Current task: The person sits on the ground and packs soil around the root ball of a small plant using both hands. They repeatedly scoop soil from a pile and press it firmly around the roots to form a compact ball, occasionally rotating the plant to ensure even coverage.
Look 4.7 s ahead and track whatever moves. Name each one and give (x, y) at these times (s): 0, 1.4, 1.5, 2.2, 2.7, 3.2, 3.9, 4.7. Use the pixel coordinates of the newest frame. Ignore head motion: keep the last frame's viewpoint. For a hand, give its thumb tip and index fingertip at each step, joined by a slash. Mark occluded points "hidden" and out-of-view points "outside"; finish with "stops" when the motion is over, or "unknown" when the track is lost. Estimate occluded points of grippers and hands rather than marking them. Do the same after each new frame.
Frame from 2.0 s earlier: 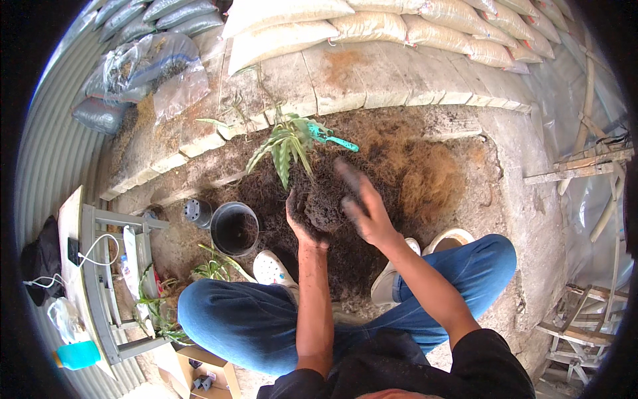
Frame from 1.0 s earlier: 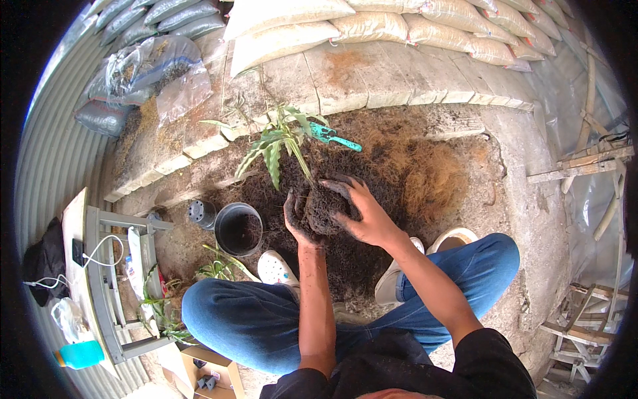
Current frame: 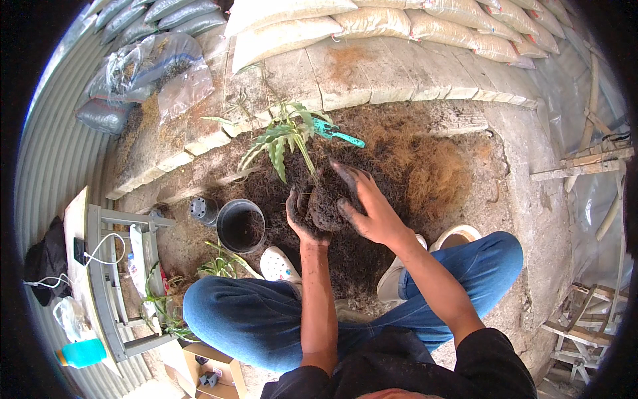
small plant with soil root ball: (327, 206) (339, 201) (350, 196) (348, 203) (353, 204) (355, 197) (355, 199) (362, 204)
left hand: (290, 193)/(308, 172) (300, 189)/(322, 171) (309, 186)/(326, 172) (321, 185)/(336, 174) (298, 181)/(316, 164) (283, 196)/(285, 171) (337, 208)/(300, 169) (376, 210)/(372, 188)
right hand: (337, 207)/(338, 167) (377, 163)/(355, 159) (371, 170)/(344, 173) (362, 176)/(344, 177) (360, 180)/(346, 180) (370, 171)/(353, 173) (368, 173)/(350, 178) (369, 178)/(356, 180)

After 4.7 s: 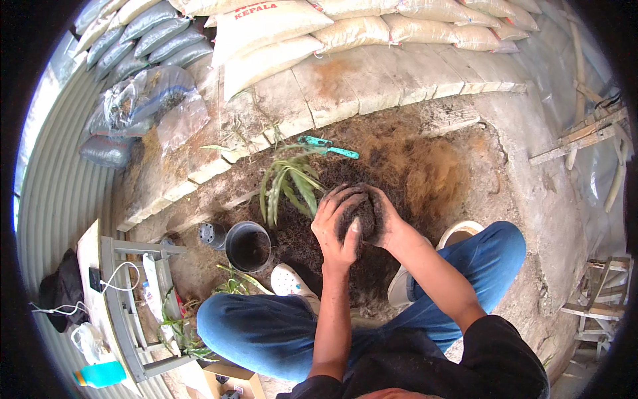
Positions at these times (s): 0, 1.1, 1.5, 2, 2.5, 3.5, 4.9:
small plant with soil root ball: (355, 212) (358, 214) (352, 208) (359, 216) (365, 205) (338, 214) (292, 227)
left hand: (366, 216)/(360, 196) (378, 226)/(363, 196) (310, 231)/(298, 186) (374, 238)/(354, 190) (367, 225)/(334, 188) (312, 201)/(330, 184) (270, 223)/(277, 206)
right hand: (360, 186)/(347, 190) (362, 188)/(345, 195) (359, 184)/(338, 186) (366, 186)/(347, 189) (374, 178)/(345, 179) (356, 185)/(340, 178) (362, 209)/(377, 205)

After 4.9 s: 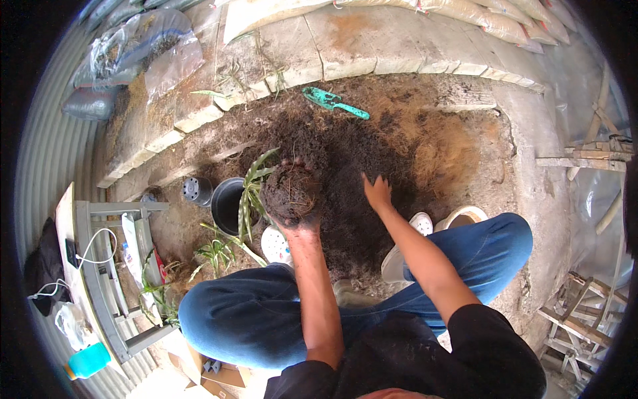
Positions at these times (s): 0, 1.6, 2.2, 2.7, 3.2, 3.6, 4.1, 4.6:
small plant with soil root ball: (290, 194) (303, 210) (311, 204) (319, 194) (323, 190) (353, 193) (344, 189) (354, 193)
left hand: (264, 187)/(275, 168) (268, 201)/(274, 183) (276, 198)/(298, 174) (289, 183)/(313, 164) (293, 179)/(316, 160) (322, 178)/(343, 167) (321, 177)/(341, 163) (323, 174)/(344, 161)
right hand: (363, 176)/(379, 173) (362, 141)/(353, 132) (390, 144)/(375, 140) (392, 148)/(375, 132) (405, 136)/(372, 132) (393, 182)/(366, 158) (382, 204)/(370, 138) (360, 212)/(350, 178)

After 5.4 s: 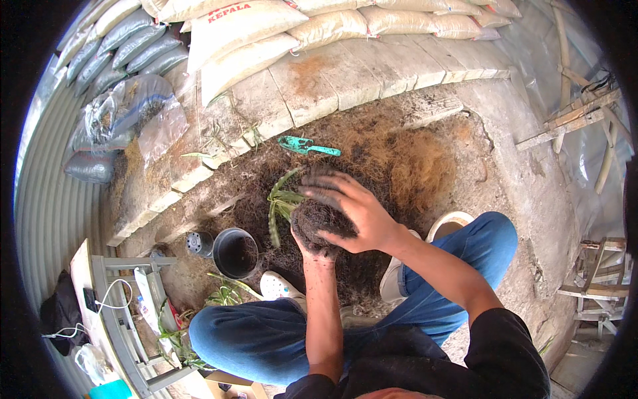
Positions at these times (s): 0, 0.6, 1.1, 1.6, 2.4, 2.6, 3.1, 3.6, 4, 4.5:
small plant with soil root ball: (319, 221) (315, 220) (331, 212) (332, 214) (343, 204) (340, 212) (343, 216) (327, 212) (315, 215) (282, 225)
left hand: (294, 212)/(306, 194) (281, 218)/(302, 187) (293, 206)/(316, 193) (299, 207)/(314, 192) (319, 207)/(309, 181) (324, 211)/(324, 191) (330, 218)/(327, 195) (278, 207)/(298, 194) (298, 210)/(308, 195) (260, 225)/(272, 208)
right hand: (321, 235)/(309, 198) (337, 180)/(318, 188) (352, 178)/(329, 183) (342, 186)/(324, 192) (353, 181)/(331, 187) (349, 187)/(331, 193) (346, 189)/(329, 195) (336, 181)/(319, 187) (327, 196)/(325, 174) (354, 167)/(361, 170)

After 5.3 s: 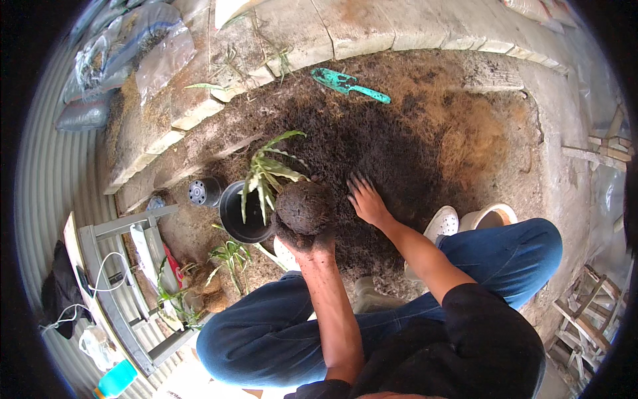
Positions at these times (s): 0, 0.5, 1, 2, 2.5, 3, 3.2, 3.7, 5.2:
small plant with soil root ball: (303, 206) (310, 202) (332, 197) (337, 201) (334, 198) (338, 190) (338, 191) (361, 210) (349, 203)
left hand: (276, 208)/(290, 184) (295, 197)/(299, 182) (316, 185)/(326, 169) (316, 187)/(333, 169) (313, 188)/(328, 165) (321, 190)/(330, 170) (326, 187)/(341, 172) (339, 188)/(355, 169) (328, 194)/(346, 173)
right hand: (351, 198)/(350, 181) (382, 188)/(382, 182) (415, 128)/(402, 120) (438, 147)/(423, 117) (426, 147)/(410, 128) (422, 150)/(403, 133) (437, 143)/(407, 133) (366, 235)/(348, 196) (409, 222)/(407, 182)

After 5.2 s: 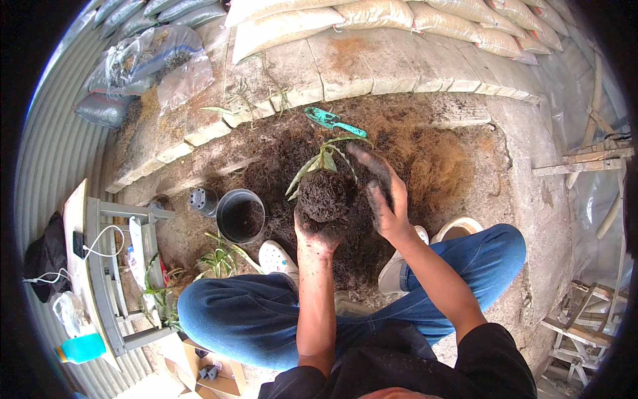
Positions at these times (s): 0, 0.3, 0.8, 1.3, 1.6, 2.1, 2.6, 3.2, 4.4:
small plant with soil root ball: (323, 195) (323, 195) (320, 195) (335, 196) (344, 195) (343, 197) (305, 197) (281, 210) (284, 211)
left hand: (308, 188)/(322, 171) (306, 189)/(318, 171) (304, 189)/(316, 172) (307, 188)/(328, 171) (316, 187)/(338, 172) (312, 188)/(336, 172) (280, 191)/(296, 175) (259, 205)/(270, 188) (260, 208)/(270, 193)
right hand: (360, 189)/(358, 162) (342, 206)/(337, 163) (340, 207)/(336, 166) (342, 195)/(337, 173) (363, 188)/(343, 163) (378, 170)/(365, 137) (390, 141)/(376, 127) (357, 224)/(372, 210) (347, 205)/(347, 189)

